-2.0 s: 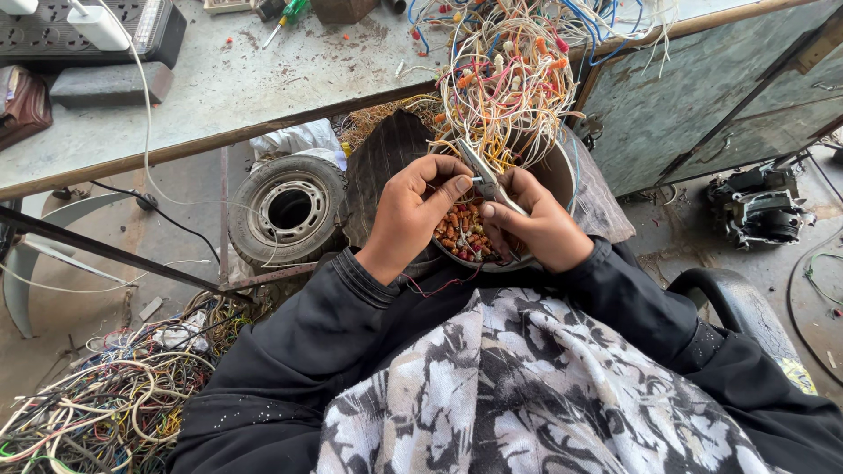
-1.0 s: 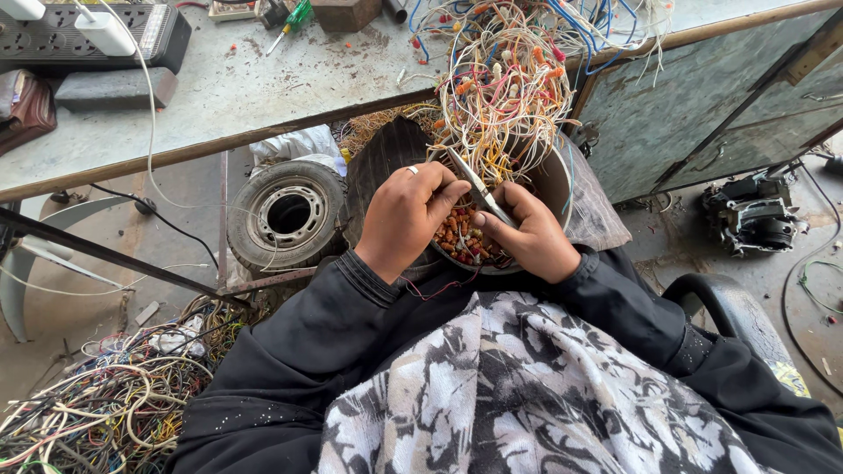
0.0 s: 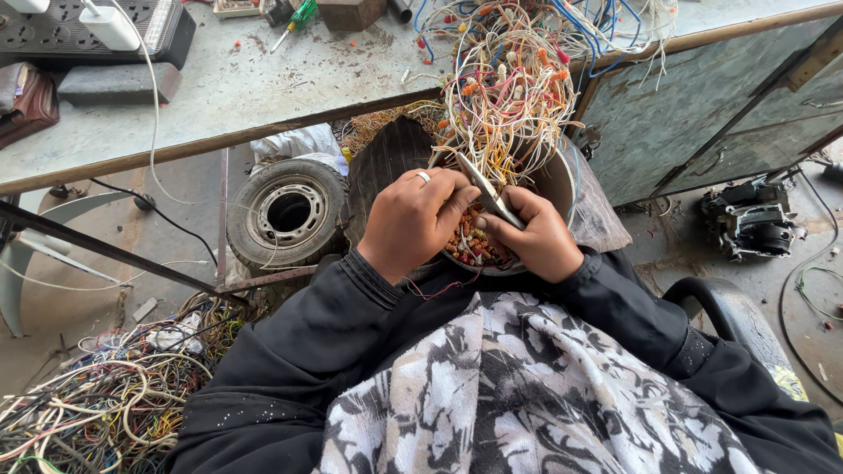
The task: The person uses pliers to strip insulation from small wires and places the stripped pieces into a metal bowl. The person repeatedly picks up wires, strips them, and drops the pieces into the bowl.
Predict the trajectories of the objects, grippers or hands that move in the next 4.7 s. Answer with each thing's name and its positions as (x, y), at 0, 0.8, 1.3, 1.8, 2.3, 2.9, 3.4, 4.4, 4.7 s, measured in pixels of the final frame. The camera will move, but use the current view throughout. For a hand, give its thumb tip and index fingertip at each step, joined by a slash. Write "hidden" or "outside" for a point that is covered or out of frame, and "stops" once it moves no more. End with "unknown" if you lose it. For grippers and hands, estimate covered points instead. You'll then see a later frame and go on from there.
metal needle-nose pliers: (489, 195) (488, 194) (487, 189) (485, 191) (488, 188) (484, 189) (482, 196) (491, 196) (507, 180)
left hand: (473, 192)/(460, 190) (472, 196)/(462, 193) (473, 197)/(461, 197) (470, 197)/(462, 197) (469, 191)/(472, 193) (471, 199)/(463, 195) (470, 203)/(457, 204) (471, 202)/(462, 201) (474, 206)/(471, 210)
right hand: (480, 220)/(487, 216) (488, 218)/(479, 195) (484, 216)/(486, 216) (480, 217)/(482, 207) (484, 213)/(484, 201) (484, 218)/(479, 203) (481, 220)/(482, 218) (479, 218)/(479, 219) (501, 198)/(497, 206)

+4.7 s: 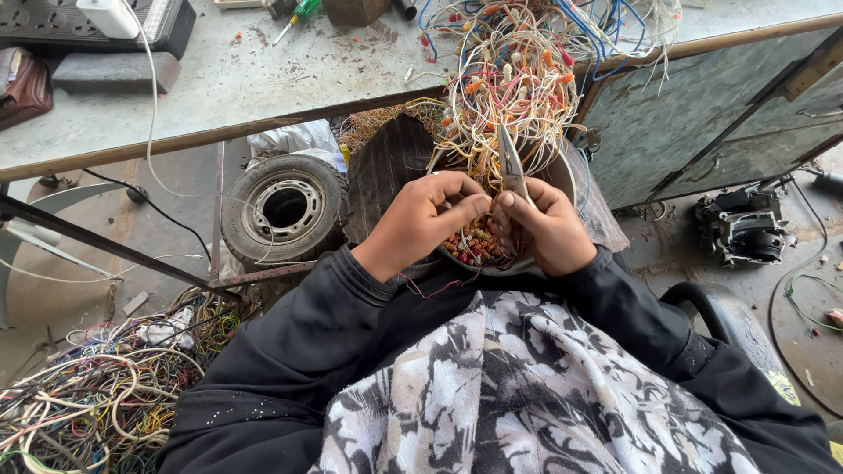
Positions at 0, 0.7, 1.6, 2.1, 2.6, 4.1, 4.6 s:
metal needle-nose pliers: (514, 179) (495, 200) (501, 195) stops
tangle of thin wires with orange indicator lamps: (511, 90) (515, 87) (537, 85) (536, 82) (541, 83) (513, 93) (518, 88)
left hand: (482, 204)/(478, 208) (443, 147)/(450, 136) (473, 76)/(462, 77) (470, 75)/(451, 85) (483, 86)/(458, 90) (458, 117)/(454, 104) (473, 117)/(455, 97)
right hand: (507, 197)/(503, 205) (497, 220)/(482, 212) (503, 215)/(496, 217) (504, 215)/(501, 221) (503, 212)/(502, 221) (504, 207)/(492, 204) (505, 207)/(491, 207)

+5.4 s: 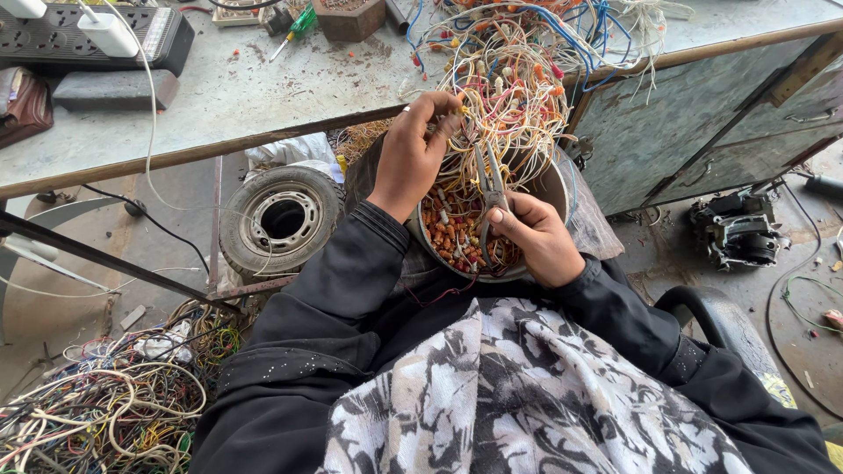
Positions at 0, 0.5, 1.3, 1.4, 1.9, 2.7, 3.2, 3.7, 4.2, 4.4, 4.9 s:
left hand: (460, 117)/(455, 105) (467, 121)/(464, 103) (465, 175)/(467, 158) (465, 177)/(467, 160) (465, 188)/(471, 170) (471, 194)/(475, 177) (471, 192)/(477, 175) (485, 205)/(488, 186) (481, 199)/(483, 182) (477, 190)/(477, 176) (451, 175)/(450, 162)
right hand: (494, 213)/(485, 214) (499, 211)/(483, 208) (494, 219)/(475, 193) (490, 220)/(472, 194) (489, 213)/(476, 209) (489, 215)/(485, 221) (491, 215)/(474, 218) (485, 219)/(483, 220) (486, 216)/(484, 197) (486, 211)/(488, 204) (482, 213)/(463, 206)

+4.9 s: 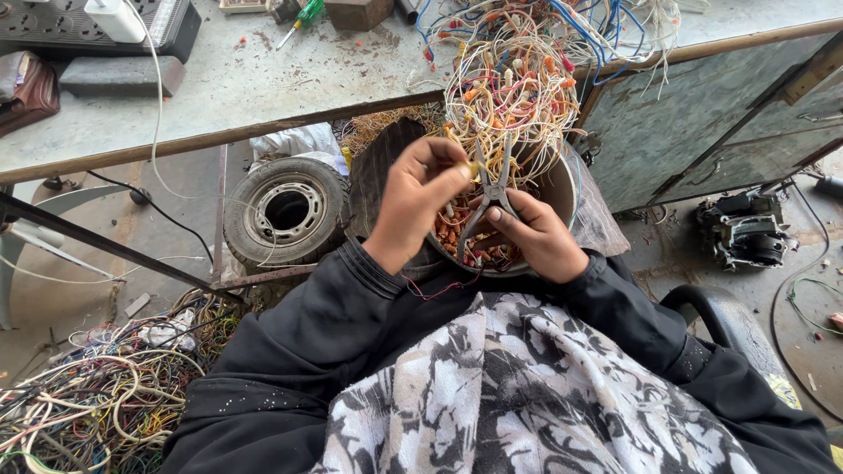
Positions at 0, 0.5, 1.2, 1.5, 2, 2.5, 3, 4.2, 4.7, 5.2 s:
left hand: (462, 170)/(461, 156) (468, 167)/(467, 150) (471, 180)/(480, 165) (463, 166)/(467, 145) (451, 159)/(458, 140) (455, 169)/(465, 153) (470, 172)/(466, 158) (461, 162)/(470, 144) (461, 177)/(462, 162) (469, 180)/(461, 171)
right hand: (492, 210)/(473, 202) (496, 207)/(476, 200) (488, 215)/(471, 201) (482, 222)/(466, 209) (483, 224)/(466, 214) (484, 223)/(467, 210) (487, 219)/(485, 225) (489, 220)/(478, 193) stops

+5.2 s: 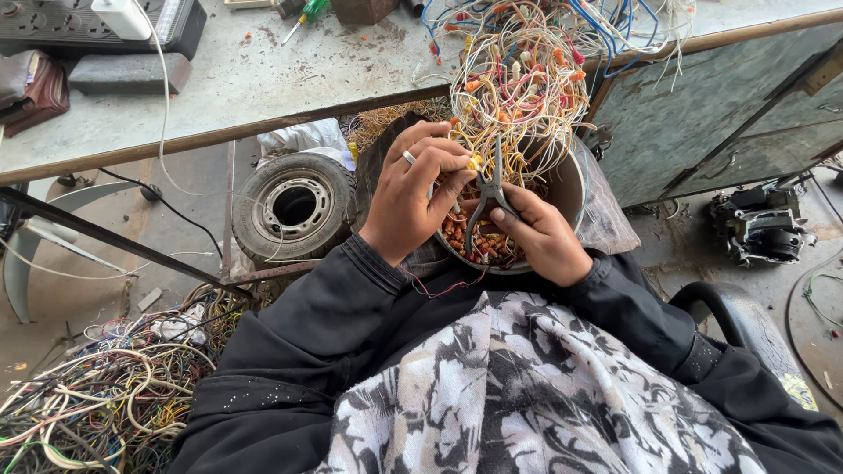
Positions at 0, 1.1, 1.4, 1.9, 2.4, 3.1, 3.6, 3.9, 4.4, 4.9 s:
metal needle-nose pliers: (491, 190) (496, 189) (499, 185) (503, 184) (513, 175) (490, 164) (498, 166) (512, 158) (518, 160) (507, 172)
tangle of thin wires with orange indicator lamps: (519, 86) (515, 86) (514, 85) (508, 83) (502, 86) (494, 78) (496, 77) (498, 77) (504, 78) (506, 85)
left hand: (469, 175)/(461, 166) (488, 191)/(478, 168) (488, 192)/(481, 168) (484, 192)/(474, 170) (487, 192)/(468, 165) (458, 173)/(452, 150) (460, 173)/(448, 156) (457, 173)/(450, 154) (466, 181)/(473, 161) (475, 178)/(467, 165)
right hand: (495, 212)/(478, 188) (494, 212)/(485, 184) (497, 212)/(490, 182) (497, 221)/(493, 169) (486, 211)/(491, 191) (486, 194)/(472, 185) (487, 199)/(480, 174) (497, 195)/(505, 153) (506, 195)/(509, 155) (498, 207)/(494, 167)

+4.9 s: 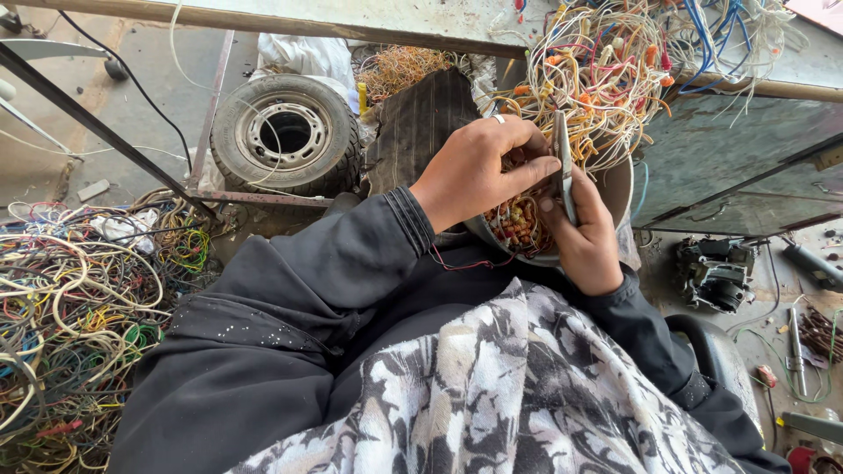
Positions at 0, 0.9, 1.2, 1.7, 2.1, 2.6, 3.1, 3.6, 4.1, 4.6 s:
metal needle-nose pliers: (565, 170) (559, 179) (565, 174) (585, 170) (589, 171) (564, 183) (546, 192) stops
tangle of thin wires with orange indicator lamps: (595, 79) (602, 80) (609, 78) (609, 78) (627, 79) (663, 89) (666, 95) (647, 94) (649, 93) (655, 91)
left hand: (553, 167)/(544, 151) (552, 176)/(551, 165) (494, 91)/(485, 88) (558, 102)/(571, 86) (571, 127)/(582, 113) (595, 99)/(623, 75) (573, 171)/(581, 154) (553, 189)/(565, 173) (550, 194)/(572, 183) (561, 197)/(583, 181)
right hand: (544, 203)/(552, 161) (547, 202)/(550, 167) (558, 202)/(557, 169) (574, 197)/(577, 157) (574, 198)/(573, 176) (556, 214)/(561, 182) (541, 220)/(540, 182) (541, 221)/(538, 181) (540, 220)/(534, 181) (525, 227)/(526, 204)

